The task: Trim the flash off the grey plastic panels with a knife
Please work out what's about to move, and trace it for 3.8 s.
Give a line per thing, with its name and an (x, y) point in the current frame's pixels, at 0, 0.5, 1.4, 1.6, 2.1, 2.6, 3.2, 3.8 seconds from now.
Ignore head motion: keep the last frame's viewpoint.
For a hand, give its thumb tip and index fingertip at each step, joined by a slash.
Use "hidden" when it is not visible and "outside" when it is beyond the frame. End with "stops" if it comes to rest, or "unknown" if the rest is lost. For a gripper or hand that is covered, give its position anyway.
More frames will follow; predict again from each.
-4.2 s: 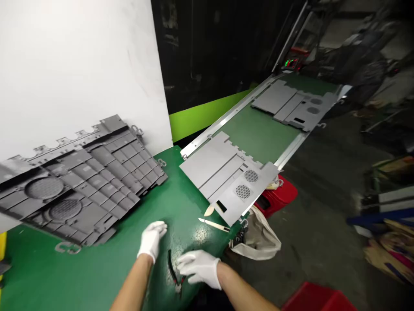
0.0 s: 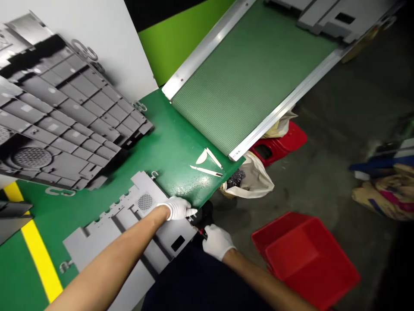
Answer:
grey plastic panel: (129, 246) (133, 242) (132, 239) (131, 236) (135, 219) (131, 228) (128, 239) (126, 237)
red and black side cutters: (201, 232) (200, 231) (197, 228) (193, 228) (204, 222) (213, 213) (163, 189) (162, 188)
left hand: (198, 211)/(187, 216) (201, 212)/(187, 217) (199, 216)/(193, 220) (196, 218)/(193, 224) (216, 178)/(211, 183) unknown
right hand: (206, 241)/(206, 236) (205, 239)/(206, 235) (203, 234)/(203, 232) (199, 232)/(200, 231) (205, 228)/(205, 228) (209, 214)/(212, 222) (159, 191)/(168, 200) (160, 190)/(168, 198)

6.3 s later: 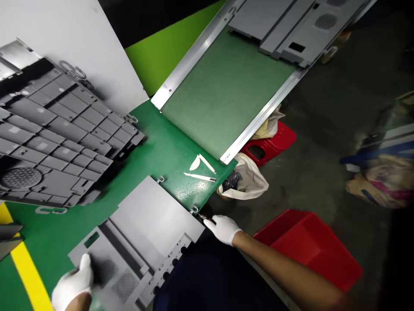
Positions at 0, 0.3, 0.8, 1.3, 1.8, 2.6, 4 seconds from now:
grey plastic panel: hidden (140, 246) (141, 243) (140, 241) (144, 241) (150, 237) (140, 246)
red and black side cutters: (206, 219) (201, 221) (198, 218) (198, 219) (196, 219) (192, 202) (164, 193)
right hand: (206, 219)/(213, 227) (200, 222)/(208, 226) (197, 219)/(205, 223) (198, 222)/(206, 223) (199, 220)/(206, 225) (193, 201)/(197, 211) (159, 194)/(170, 200)

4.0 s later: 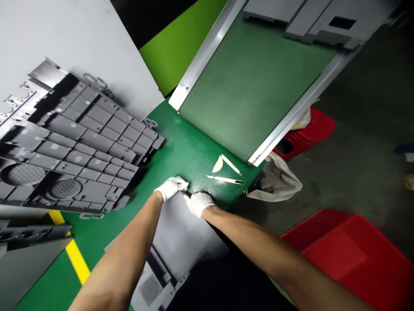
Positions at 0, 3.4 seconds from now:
grey plastic panel: (171, 251) outside
red and black side cutters: (188, 194) outside
slim cream trimming knife: (225, 180) outside
left hand: (191, 183)/(186, 189) outside
right hand: (184, 197)/(194, 202) outside

